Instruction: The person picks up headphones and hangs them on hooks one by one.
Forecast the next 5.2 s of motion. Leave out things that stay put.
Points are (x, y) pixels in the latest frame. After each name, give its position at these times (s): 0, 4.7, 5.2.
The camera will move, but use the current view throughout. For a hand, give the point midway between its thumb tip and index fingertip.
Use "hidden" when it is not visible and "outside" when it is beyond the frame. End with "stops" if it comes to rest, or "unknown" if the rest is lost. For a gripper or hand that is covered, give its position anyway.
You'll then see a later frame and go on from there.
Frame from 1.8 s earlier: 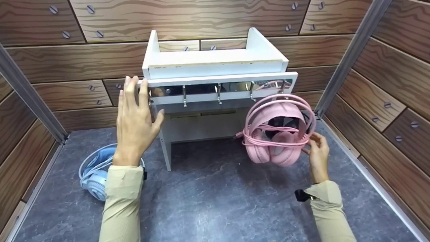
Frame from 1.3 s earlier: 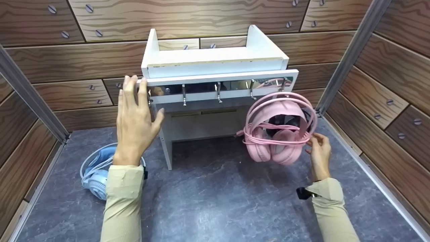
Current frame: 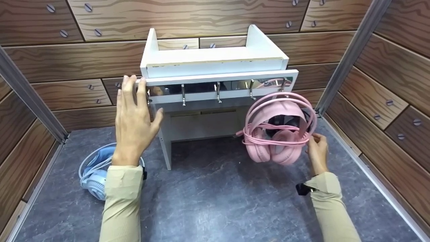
right hand: (314, 137) (293, 156) unknown

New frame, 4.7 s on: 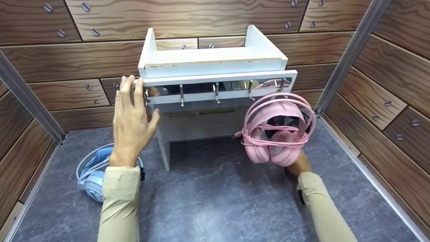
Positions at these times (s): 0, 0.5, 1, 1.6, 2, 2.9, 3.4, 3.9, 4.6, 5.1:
black headphones: (284, 124) (287, 127) (290, 130) stops

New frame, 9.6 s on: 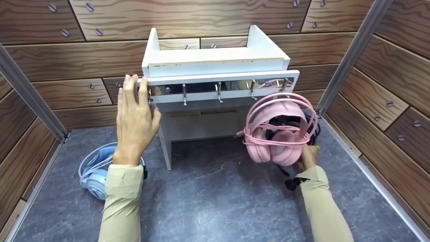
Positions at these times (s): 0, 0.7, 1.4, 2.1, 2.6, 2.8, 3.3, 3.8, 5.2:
black headphones: (296, 130) (305, 126) (314, 123) (319, 120) (323, 118) (325, 119) (326, 118) (331, 120) (339, 124)
right hand: (309, 144) (315, 139) (321, 136) (325, 132) (330, 133) (331, 134) (333, 136) (338, 139) (345, 144)

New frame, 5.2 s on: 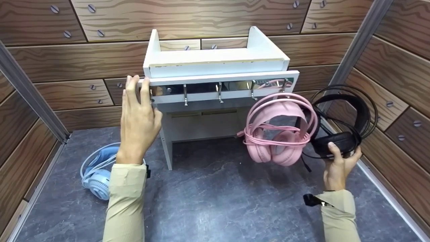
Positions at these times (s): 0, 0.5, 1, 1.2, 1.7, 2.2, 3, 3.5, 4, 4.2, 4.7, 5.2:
black headphones: (339, 124) (341, 127) (346, 131) (346, 131) (348, 133) (350, 134) (353, 133) (354, 134) (357, 135) stops
right hand: (345, 144) (346, 147) (349, 153) (350, 153) (353, 156) (355, 157) (360, 158) (359, 161) (362, 162) unknown

